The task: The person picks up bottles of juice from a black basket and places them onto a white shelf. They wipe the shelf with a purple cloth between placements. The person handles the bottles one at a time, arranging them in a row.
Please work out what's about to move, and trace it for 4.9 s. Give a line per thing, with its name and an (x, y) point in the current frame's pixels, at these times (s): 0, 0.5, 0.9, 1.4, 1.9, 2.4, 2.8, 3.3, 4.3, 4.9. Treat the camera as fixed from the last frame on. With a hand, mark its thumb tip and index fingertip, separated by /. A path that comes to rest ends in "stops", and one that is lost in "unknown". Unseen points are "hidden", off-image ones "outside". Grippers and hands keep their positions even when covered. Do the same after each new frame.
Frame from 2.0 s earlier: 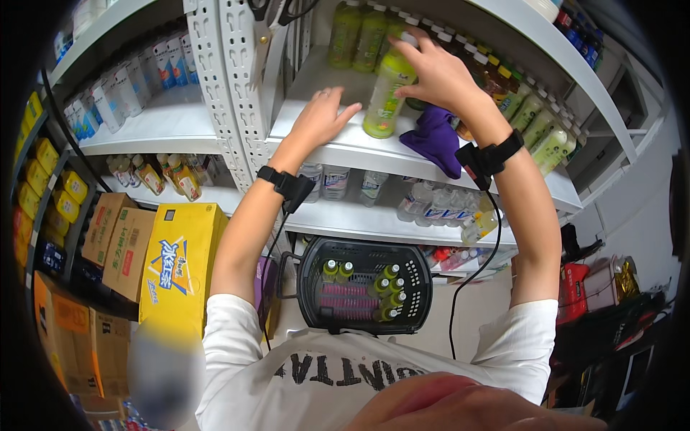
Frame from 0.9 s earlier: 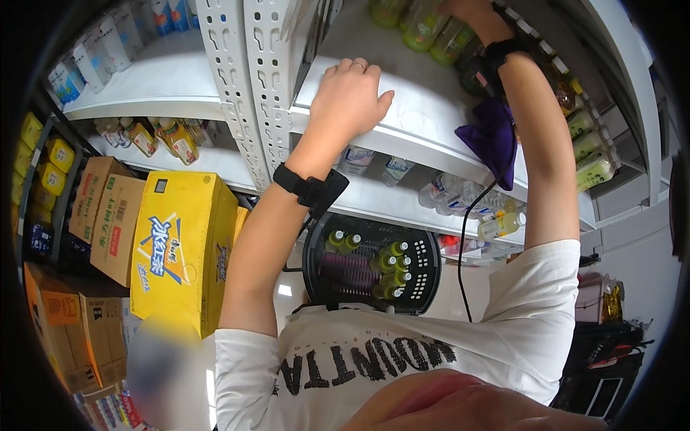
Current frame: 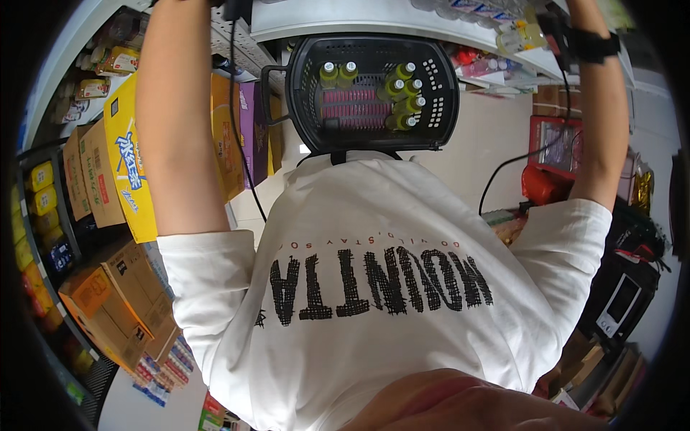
purple cloth: outside (485, 56) (481, 93) (475, 126) (450, 32) (453, 23) outside outside outside outside
green juice bottle with white cap: (392, 89) (392, 89) (392, 89) (377, 90) (442, 18) outside hidden hidden hidden hidden

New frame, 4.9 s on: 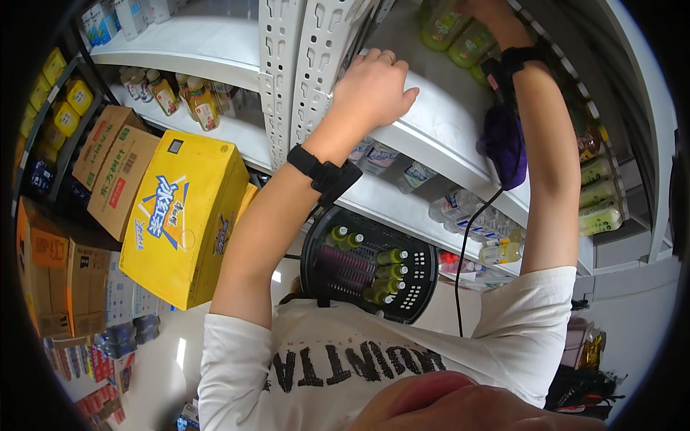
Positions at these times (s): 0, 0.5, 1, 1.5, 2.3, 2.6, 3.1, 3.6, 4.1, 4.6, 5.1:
purple cloth: (503, 144) (503, 144) (482, 136) (464, 244) (429, 312) (426, 325) (427, 338) (462, 287) (449, 312) (482, 285) (543, 185)
green juice bottle with white cap: (472, 42) (507, 63) (507, 63) (507, 63) (507, 63) (507, 63) (507, 63) (507, 63) (507, 63) (507, 63) hidden
green juice bottle with white cap: (378, 295) (378, 295) (378, 295) (378, 295) (378, 295) (378, 295) (373, 296) (453, 275) (480, 310) (534, 273) (513, 106)
left hand: (411, 90)/(396, 72) (412, 88)/(399, 70) (401, 82)/(387, 70) (408, 78)/(406, 71) (385, 271)/(388, 270) (370, 291)/(374, 293) (369, 298)/(368, 295) (460, 277)/(461, 266) (515, 302)/(512, 287) (587, 262)/(585, 240) (557, 81)/(556, 61)
right hand: (461, 10)/outside (492, 56)/(500, 35) (480, 168)/(497, 140) (480, 259)/(495, 233) (434, 323)/(442, 309) (429, 337)/(438, 322) (428, 351)/(438, 337) (460, 307)/(477, 288) (441, 315)/(471, 273) (485, 289)/(498, 255) (550, 195)/(561, 181)

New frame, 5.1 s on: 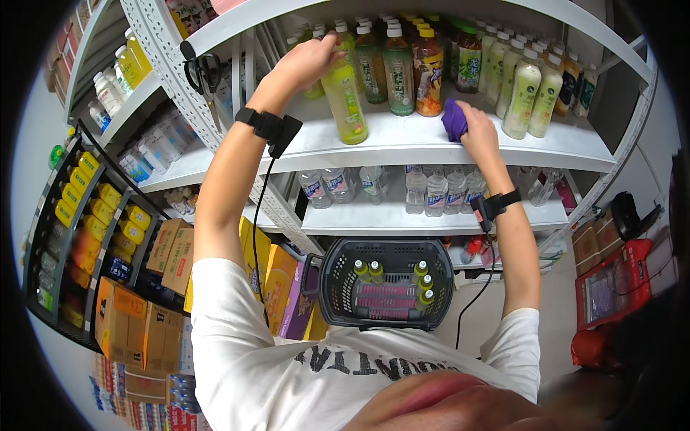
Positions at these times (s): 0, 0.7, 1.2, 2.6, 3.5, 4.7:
purple cloth: (454, 120) (462, 123) (465, 123) (437, 217) (429, 299) (380, 236)
green juice bottle with white cap: (344, 95) (336, 88) (332, 75) stops
green juice bottle with white cap: (375, 272) (375, 272) (375, 272) (375, 272) hidden (345, 187)
left hand: (341, 55)/(335, 45) (336, 40)/(337, 34) (345, 35)/(342, 28) (339, 170)/(348, 166) (370, 275)/(368, 266) (347, 140)/(342, 136)
right hand: (464, 122)/(459, 102) (469, 128)/(466, 106) (471, 129)/(469, 108) (431, 211)/(430, 185) (433, 307)/(434, 287) (367, 225)/(376, 178)

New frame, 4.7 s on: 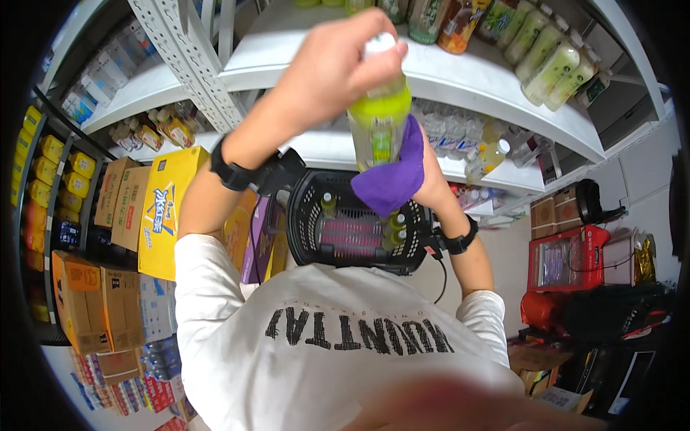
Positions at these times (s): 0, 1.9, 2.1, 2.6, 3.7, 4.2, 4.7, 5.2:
purple cloth: (392, 178) (450, 64) (452, 61) (403, 77) (401, 110) (358, 169) (402, 187) (413, 237)
green juice bottle with white cap: (378, 113) outside stops
left hand: (398, 52)/(384, 46) outside outside (385, 84)/(388, 58) (357, 78)/(354, 75) (386, 113)/(386, 108) (384, 171)/(384, 164) (404, 212)/(404, 206)
right hand: (378, 163)/(395, 107) (456, 66)/(463, 47) (459, 63)/(465, 44) (402, 88)/(417, 40) (400, 131)/(423, 82) (365, 139)/(377, 74) (425, 183)/(428, 174) (422, 236)/(421, 238)

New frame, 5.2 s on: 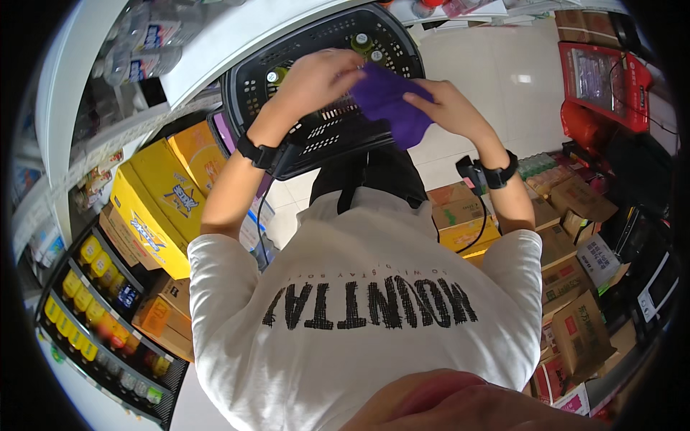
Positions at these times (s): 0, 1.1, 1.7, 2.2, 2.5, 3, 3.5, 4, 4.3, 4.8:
purple cloth: (391, 101) (495, 61) (325, 10) (78, 73) (158, 25) hidden hidden hidden hidden hidden
green juice bottle with white cap: (375, 57) (370, 48) outside hidden hidden hidden hidden hidden hidden hidden
left hand: (361, 72)/(359, 62) (346, 46)/(329, 28) unknown
right hand: (405, 96)/(407, 94) (514, 76)/(497, 67) (389, 143)/outside unknown

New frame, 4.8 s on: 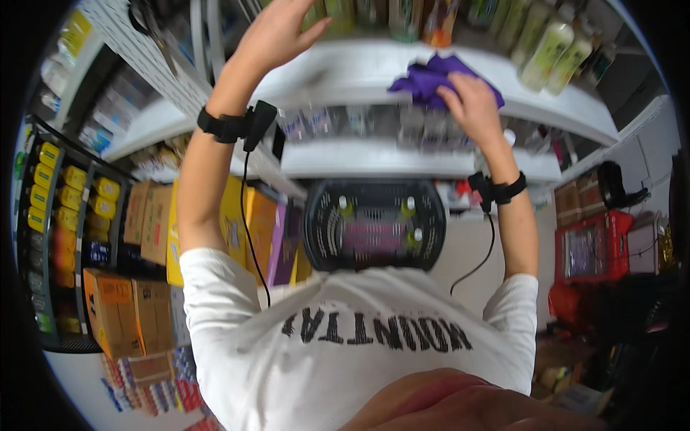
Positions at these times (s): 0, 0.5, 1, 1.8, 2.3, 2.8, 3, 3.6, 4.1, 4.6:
purple cloth: (442, 83) (413, 207) (424, 237) (386, 148) (369, 145) (454, 48) (477, 70) (478, 71) (462, 91) (461, 199)
green juice bottle with white cap: (346, 207) (346, 207) (345, 206) (369, 149) (357, 124) (334, 26) (342, 15) (342, 0) hidden hidden
left hand: (328, 18)/outside (344, 204)/(345, 197) (340, 203)/(337, 200) (380, 112)/(364, 97) (370, 108)/(341, 92) outside outside outside outside (421, 211)/(421, 207)
right hand: (440, 87)/(448, 78) (418, 205)/(420, 200) (429, 241)/(431, 237) (368, 187)/(366, 117) (346, 165)/(356, 104) (462, 65)/(466, 22) (459, 70)/(477, 45) (459, 71)/(479, 51) (472, 97)/(486, 83) (465, 203)/(474, 201)

